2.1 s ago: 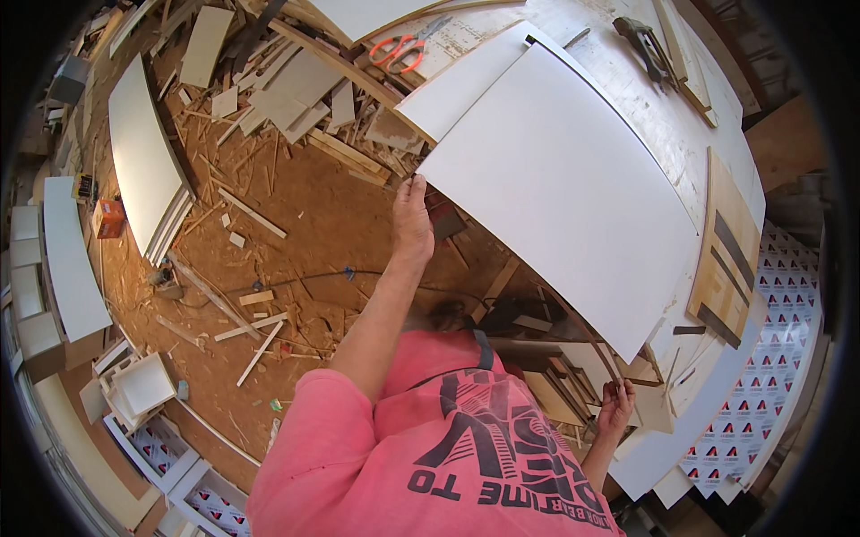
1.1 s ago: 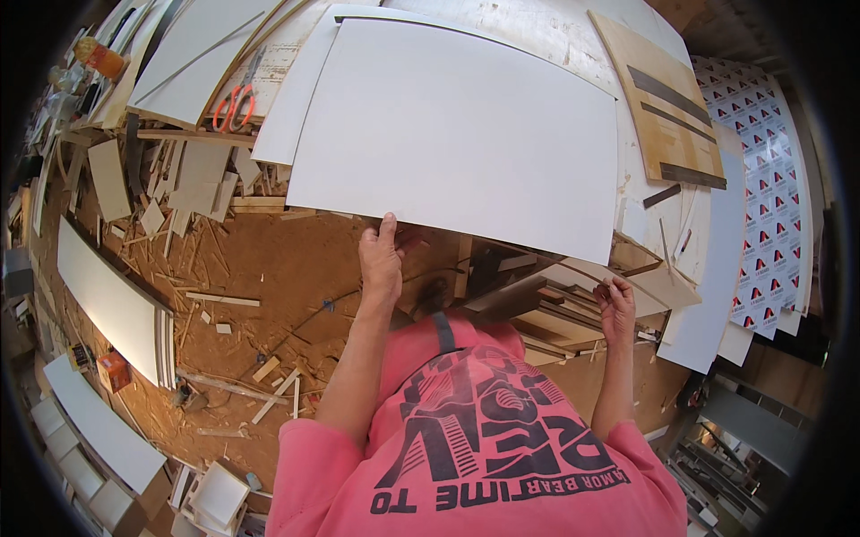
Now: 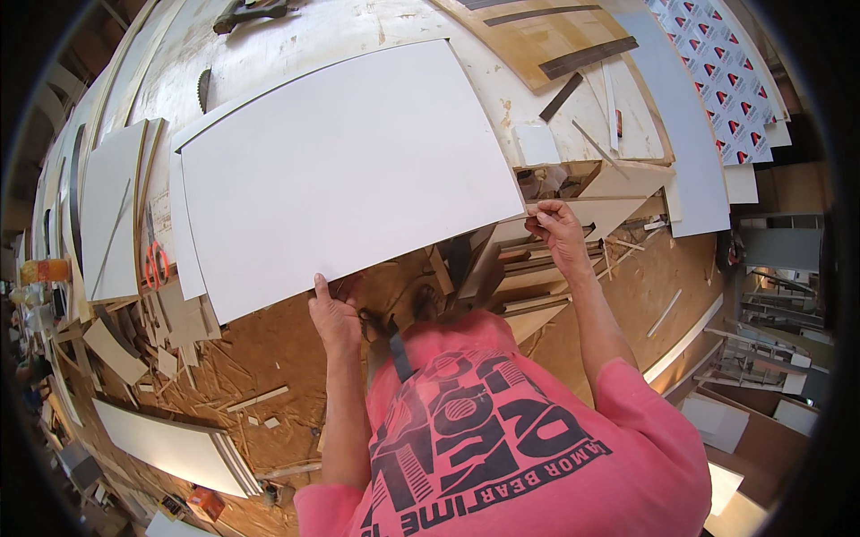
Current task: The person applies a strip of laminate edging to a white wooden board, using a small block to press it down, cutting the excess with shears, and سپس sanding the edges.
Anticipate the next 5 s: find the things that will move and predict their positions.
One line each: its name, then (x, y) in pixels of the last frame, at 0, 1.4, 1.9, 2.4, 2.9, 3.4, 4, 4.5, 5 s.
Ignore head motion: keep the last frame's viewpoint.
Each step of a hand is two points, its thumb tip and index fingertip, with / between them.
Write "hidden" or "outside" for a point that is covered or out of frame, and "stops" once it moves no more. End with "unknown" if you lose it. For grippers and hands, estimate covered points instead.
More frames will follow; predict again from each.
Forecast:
large white laminated board: (343, 175) (367, 165) (354, 174) (339, 171) (346, 175) (333, 181) hidden hidden (320, 188)
small white block: (535, 144) (533, 141) (522, 229) (381, 286) (521, 220) (315, 313) (233, 343) (289, 323) (282, 330)
left hand: (311, 277)/(325, 267) (338, 275)/(348, 270) (299, 159)/(296, 130) (301, 162)/(296, 129) (301, 166)/(297, 132) (309, 162)/(301, 128) unknown
right hand: (541, 215)/(542, 207) (529, 153)/(547, 134) (532, 235)/(533, 219) (391, 297)/(403, 273) (532, 225)/(533, 213) (311, 323)/(335, 297) (236, 356)/(249, 330) (292, 332)/(312, 313) (284, 339)/(303, 317)

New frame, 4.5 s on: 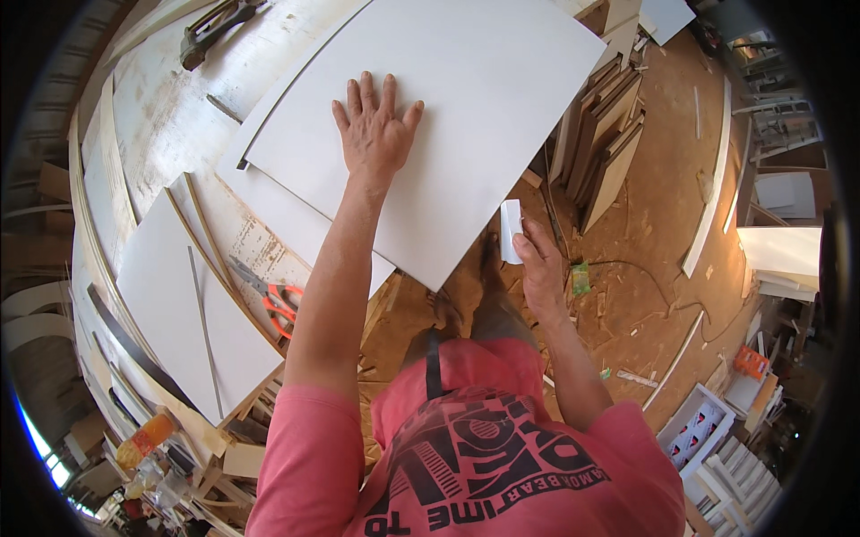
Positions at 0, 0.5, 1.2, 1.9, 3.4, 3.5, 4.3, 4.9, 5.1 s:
large white laminated board: hidden (429, 109) (432, 101) (443, 86) (433, 98) (430, 98) (437, 100) (433, 97) (424, 91)
small white block: (511, 231) (504, 247) (451, 304) (601, 68) (464, 293) (470, 285) (583, 112) (494, 264) (606, 142)
right hand: (519, 239)/(515, 215) (512, 254)/(506, 227) (460, 314)/(447, 288) (615, 69)/(602, 63) (485, 284)/(474, 259) (496, 269)/(485, 245) (598, 112)/(585, 104) (511, 271)/(495, 242) (619, 145)/(604, 127)

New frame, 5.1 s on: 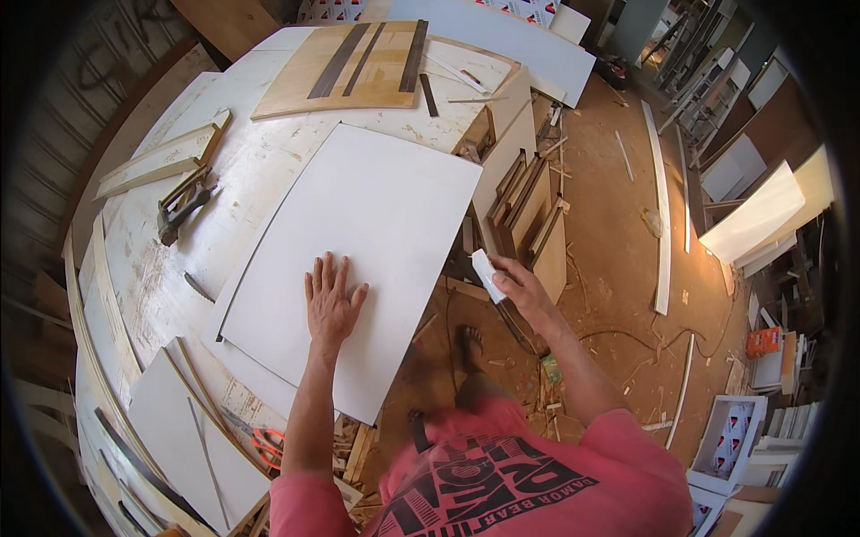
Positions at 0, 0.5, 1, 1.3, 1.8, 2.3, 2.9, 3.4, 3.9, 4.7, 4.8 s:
large white laminated board: (349, 262) (354, 262) (356, 259) (363, 243) (380, 216) (378, 237) (325, 245) (319, 247) stops
small white block: (488, 275) (425, 131) (431, 126) stops
short narrow edging strip: (207, 463) (207, 463) (207, 463) (207, 463) (207, 463) (207, 463) (207, 463) (207, 466) (198, 454) (311, 515) (322, 529)
left hand: (364, 286)/(343, 258) (292, 352)/(266, 343) (279, 391)/(279, 398) (277, 383)/(279, 388) (248, 226)/(234, 233) (261, 216)/(250, 215) (246, 375)/(226, 373) (220, 460)/(207, 460) (229, 492)/(227, 491) (287, 497)/(279, 482) (278, 494)/(275, 480)
right hand: (495, 277)/(488, 260) (435, 133)/(437, 122) (426, 164)/(427, 167) (453, 150)/(451, 157) (543, 229)/(528, 228) (512, 285)/(502, 285) (465, 291)/(459, 297) (504, 286)/(501, 286) (482, 396)/(481, 387) (278, 489)/(286, 490) (288, 498)/(296, 496)

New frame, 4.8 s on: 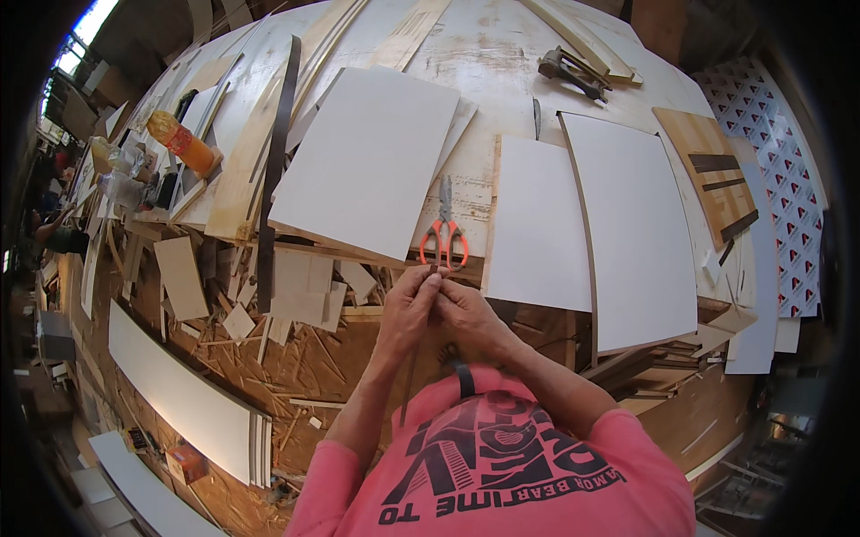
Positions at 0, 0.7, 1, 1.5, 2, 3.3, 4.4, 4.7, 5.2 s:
orange-handled shears: (445, 231) (448, 230) (467, 253) (475, 329) (479, 330) (453, 223) stops
short narrow edging strip: (415, 342) (371, 365) (370, 362) (369, 357) (363, 372) (438, 361) (642, 359) (645, 352) (645, 370)
left hand: (432, 279)/(438, 268) (378, 276)/(389, 265) (393, 273)/(406, 267) (423, 294)/(433, 299) (426, 303)/(438, 308) (455, 303)/(462, 285) (580, 371)/(573, 367) (575, 380)/(567, 376) (587, 376)/(580, 372)
right hand: (431, 291)/(424, 296) (453, 246)/(458, 215) (474, 279)/(477, 245) (469, 351)/(465, 317) (471, 351)/(469, 319) (491, 281)/(486, 273) (683, 340)/(681, 341) (683, 341)/(679, 342) (704, 331)/(702, 330)

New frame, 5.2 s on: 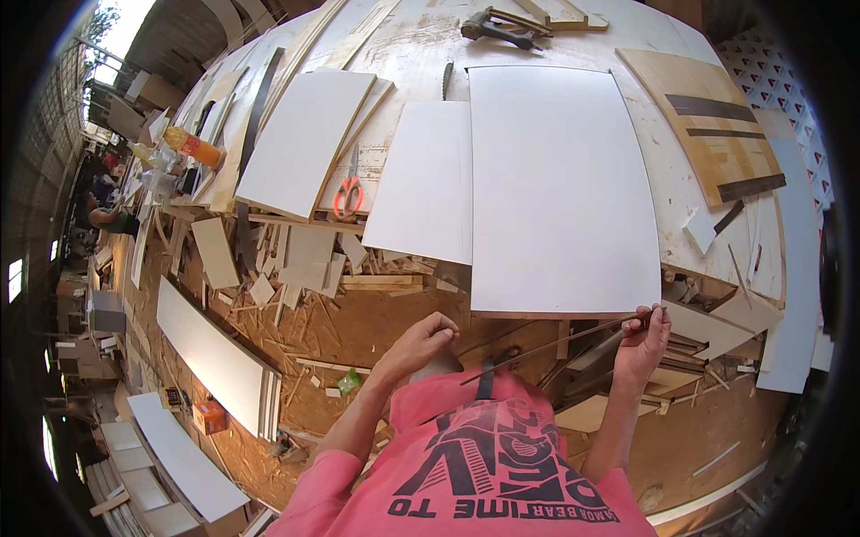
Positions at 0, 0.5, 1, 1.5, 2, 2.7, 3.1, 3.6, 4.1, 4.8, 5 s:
short narrow edging strip: (544, 346) (378, 225) (279, 147) (185, 192) (198, 185) (188, 182) stops
long narrow edging strip: (238, 115) (238, 115) (238, 115) (238, 115) (238, 115) (238, 107) (220, 110) (202, 79) (206, 72) (190, 67) (148, 62)
wide dark laminate strip: (253, 128) (253, 128) (253, 128) (253, 128) (253, 128) (253, 128) (253, 128) (253, 128) (238, 120) (280, 119) (289, 123)
left hand: (458, 337)/(461, 334) (420, 278)/(430, 276) (339, 194)/(352, 186) (235, 183)/(233, 175) (234, 191)/(227, 180) (254, 181)/(252, 182) (210, 137)/(210, 136) (172, 100)/(175, 97) (179, 101)/(183, 97) (161, 97)/(163, 94) (127, 99)/(130, 92)
right hand: (659, 310)/(656, 307) (492, 177)/(505, 156) (340, 208)/(357, 194) (328, 215)/(338, 203) (348, 236)/(360, 223) (325, 229)/(338, 217) (305, 222)/(316, 211) (250, 184)/(263, 172) (232, 143)/(240, 139) (281, 115)/(280, 118) (283, 121)/(290, 126)

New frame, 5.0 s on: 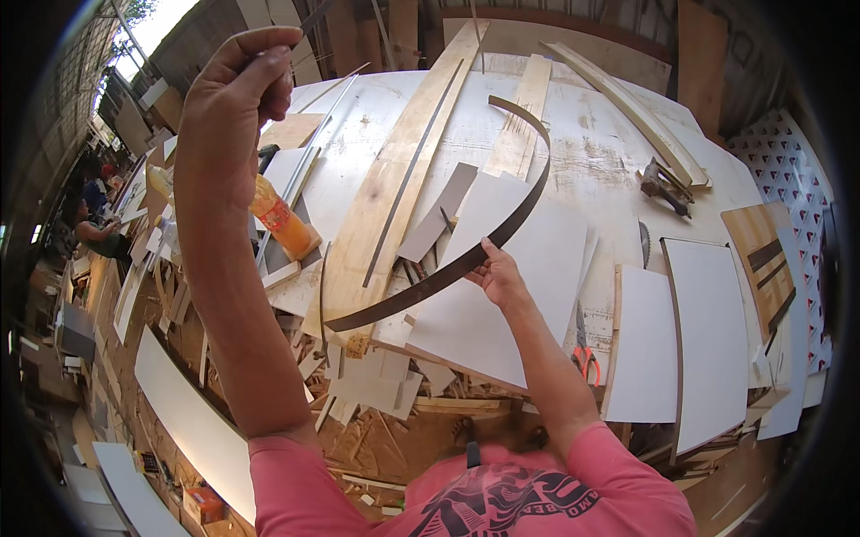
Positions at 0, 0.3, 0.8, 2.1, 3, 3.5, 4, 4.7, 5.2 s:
large white laminated board: (708, 338) (708, 338) (708, 338) (708, 338) (707, 352) (697, 345) (700, 353) (704, 361) (704, 361)
long narrow edging strip: (316, 16) (427, 146) (648, 190) hidden (772, 458) (800, 367) (706, 437) (686, 439) (681, 437)
left hand: (278, 58)/(293, 45) (356, 266)/(365, 252) (438, 439)/(443, 434) (716, 512)/(722, 500) (687, 443)/(679, 443) (658, 419)/(661, 417) (669, 410)/(661, 412) (646, 427)/(650, 423) (648, 418)/(652, 419)
right hand: (485, 240)/(480, 247) (518, 261)/(518, 258) (654, 207)/(643, 198) unknown

